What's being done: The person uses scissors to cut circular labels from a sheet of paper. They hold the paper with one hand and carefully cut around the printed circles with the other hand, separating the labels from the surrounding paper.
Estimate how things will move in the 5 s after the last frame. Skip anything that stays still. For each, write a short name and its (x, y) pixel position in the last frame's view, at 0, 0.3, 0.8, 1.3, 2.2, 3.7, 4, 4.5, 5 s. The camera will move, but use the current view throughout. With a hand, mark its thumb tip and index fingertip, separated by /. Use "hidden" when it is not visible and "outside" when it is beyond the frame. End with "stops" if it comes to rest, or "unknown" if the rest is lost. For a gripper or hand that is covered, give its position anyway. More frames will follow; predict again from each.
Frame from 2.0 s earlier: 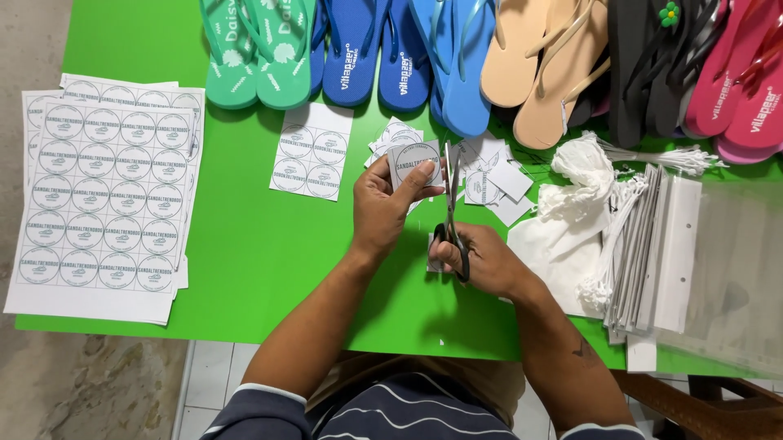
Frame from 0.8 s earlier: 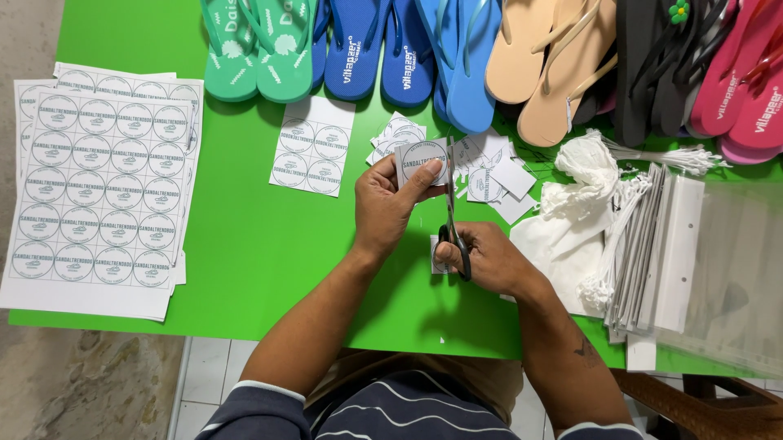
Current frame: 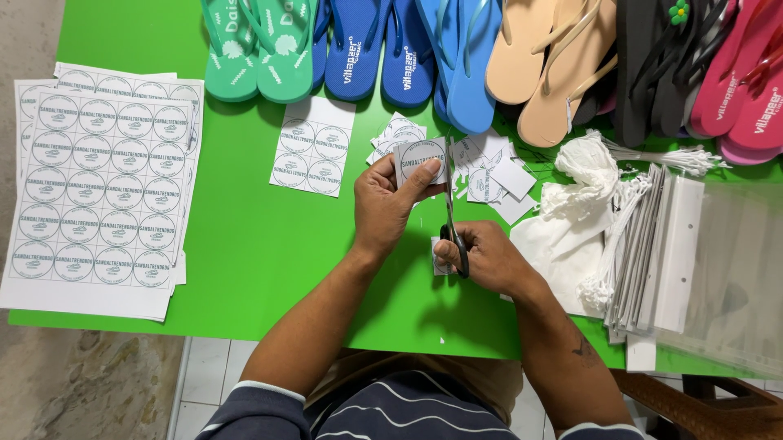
black-handled scissors: (450, 210) (450, 210) (449, 208) (447, 209) (449, 210) (543, 198) (549, 203) (534, 199) (455, 214)
single square paper label with round logo: (420, 163) (418, 162) (417, 162) (414, 163) (416, 169) (459, 185) (457, 196) (451, 174) (422, 157)
left hand: (437, 160)/(429, 162) (436, 158)/(428, 161) (435, 159)/(427, 161) (427, 155)/(424, 157) (430, 159)/(427, 161) (460, 182)/(453, 180) (465, 191)/(462, 182) (453, 177)/(446, 184) (421, 159)/(416, 171)
right hand: (429, 240)/(441, 263) (427, 239)/(440, 262) (427, 239)/(441, 264) (427, 242)/(444, 262) (428, 242)/(444, 261) (477, 196)/(509, 184) (476, 193)/(515, 181) (468, 197)/(484, 189) (439, 244)/(434, 254)

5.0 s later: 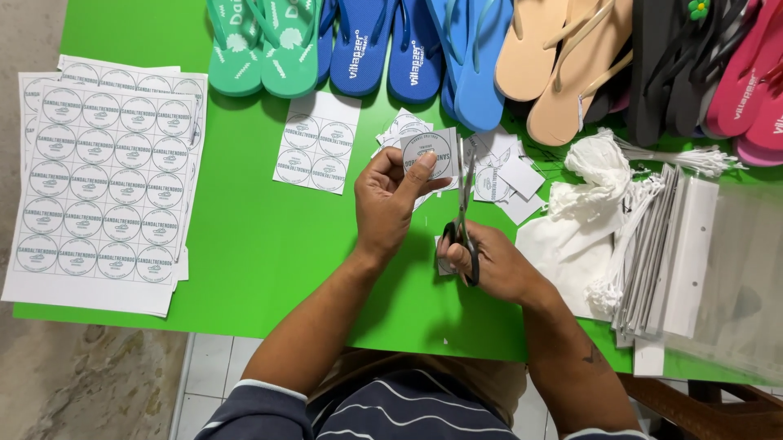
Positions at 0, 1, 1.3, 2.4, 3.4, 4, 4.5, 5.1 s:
black-handled scissors: (462, 214) (460, 215) (460, 214) (457, 208) (450, 208) (460, 204) (579, 182) (626, 176)
single square paper label with round logo: (429, 155) (438, 163) (437, 163) (433, 161) (423, 166) (427, 168) (415, 148) (434, 184)
left hand: (428, 158)/(423, 170) (440, 159)/(433, 174) (440, 160)/(432, 175) (434, 160)/(428, 174) (431, 155)/(430, 162) (438, 158)/(434, 165) (419, 150)/(416, 144) (415, 157)/(421, 142)
right hand: (445, 245)/(440, 254) (437, 242)/(441, 257) (437, 242)/(443, 258) (434, 238)/(448, 261) (427, 246)/(444, 267) (432, 232)/(446, 260) (557, 182)/(515, 209) (600, 167)/(555, 189)

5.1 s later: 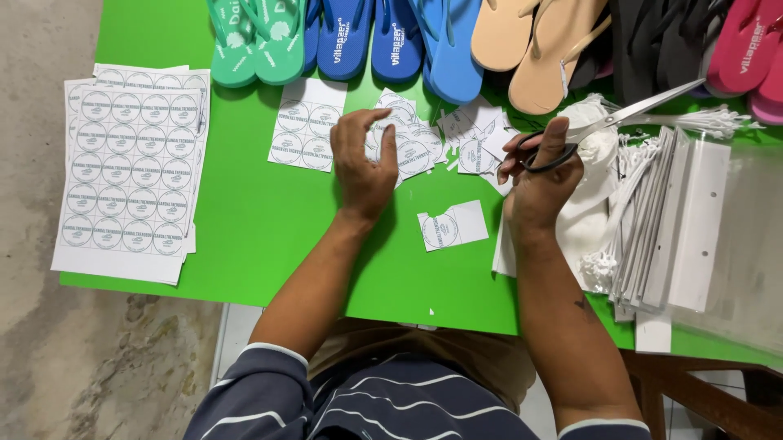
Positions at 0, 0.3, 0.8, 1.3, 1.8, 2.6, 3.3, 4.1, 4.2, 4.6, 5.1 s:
black-handled scissors: (590, 128) (598, 129) (588, 131) (577, 128) (569, 127) (524, 128) (467, 139) (454, 158) stops
small paper sheet with four round labels: (307, 123) (307, 123) (312, 122) (320, 154) (301, 171) (424, 113) (392, 16) (453, 51) stops
left hand: (387, 128)/(388, 112) (453, 205)/(450, 188) (326, 133)/(291, 109) (328, 159)/(276, 147) (308, 185)/(264, 157) (431, 123)/(425, 120) (376, 25)/(376, 31) (436, 58)/(431, 69) (437, 61)/(434, 70) stops
right hand: (562, 121)/(522, 149) (566, 120)/(526, 146) (558, 120)/(519, 149) (541, 120)/(507, 150) (533, 120)/(503, 153) (459, 151)/(481, 152) (436, 172)/(445, 183) (437, 186)/(431, 205) stops

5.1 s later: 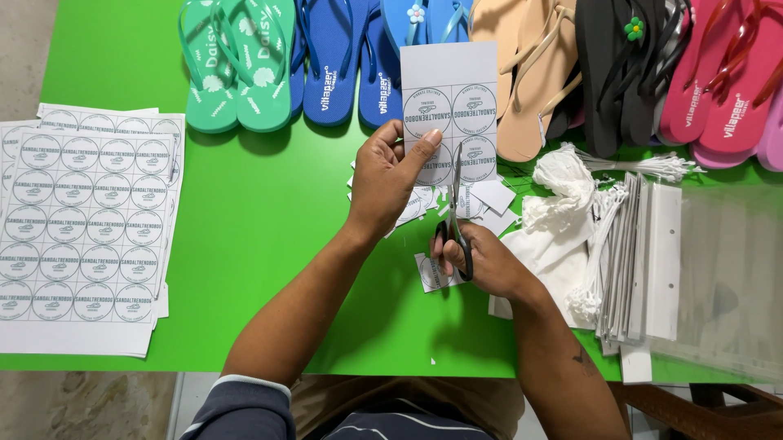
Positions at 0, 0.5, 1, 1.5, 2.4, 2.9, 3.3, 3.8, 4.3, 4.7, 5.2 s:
small paper sheet with four round labels: (450, 114) (449, 114) (449, 114) (445, 112) (443, 110) (447, 120) (448, 120) (455, 125) (459, 128) (460, 130) (441, 137)

